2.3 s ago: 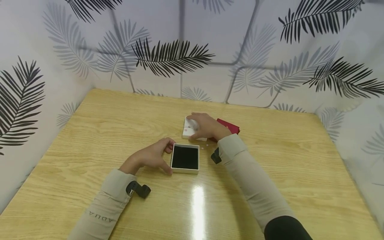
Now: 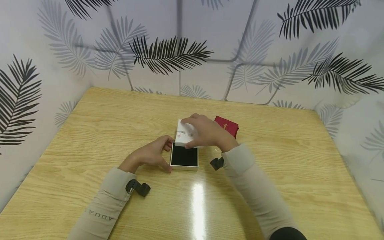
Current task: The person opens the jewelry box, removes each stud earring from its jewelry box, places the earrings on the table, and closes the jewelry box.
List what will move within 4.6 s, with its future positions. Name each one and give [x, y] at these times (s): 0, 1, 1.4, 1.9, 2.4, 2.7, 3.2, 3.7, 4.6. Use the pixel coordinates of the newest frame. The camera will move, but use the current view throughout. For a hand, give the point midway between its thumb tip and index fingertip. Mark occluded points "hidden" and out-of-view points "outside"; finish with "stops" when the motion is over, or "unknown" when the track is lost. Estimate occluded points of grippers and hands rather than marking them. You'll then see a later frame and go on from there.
white patterned jewelry box lid: [187, 132] [183, 139] [182, 142] [182, 144] [182, 145] [181, 146] [181, 149] stops
white jewelry box base with black insert: [184, 156] [184, 156] [184, 156] [184, 156] [187, 162] [186, 163] [186, 165] [186, 165] hidden
right hand: [185, 133] [182, 139] [181, 142] [181, 144] [180, 145] [180, 146] [180, 149] stops

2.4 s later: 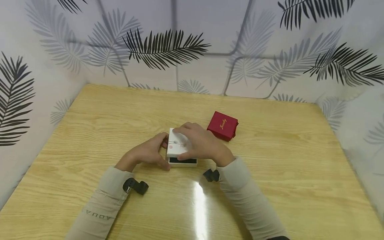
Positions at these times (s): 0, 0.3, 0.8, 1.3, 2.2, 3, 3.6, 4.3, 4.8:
white patterned jewelry box lid: [179, 143] [179, 144] [179, 147] [179, 148] [179, 150] stops
right hand: [178, 143] [178, 144] [178, 147] [178, 148] [178, 149] stops

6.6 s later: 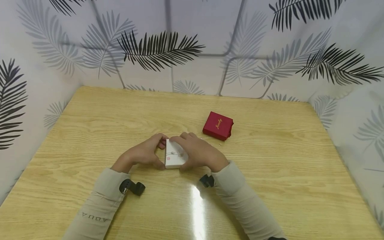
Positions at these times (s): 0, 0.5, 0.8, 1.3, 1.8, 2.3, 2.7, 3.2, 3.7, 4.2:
white patterned jewelry box lid: [177, 153] [178, 155] [179, 152] [181, 143] [189, 123] [189, 121] [189, 123] [187, 121] [187, 117] [188, 117]
left hand: [170, 151] [170, 151] [170, 151] [172, 149] [174, 147] [176, 140] [180, 126] [181, 122] [181, 117] [183, 117]
right hand: [177, 152] [179, 153] [179, 152] [183, 143] [190, 124] [188, 121] [188, 123] [188, 122] [192, 117] [192, 118]

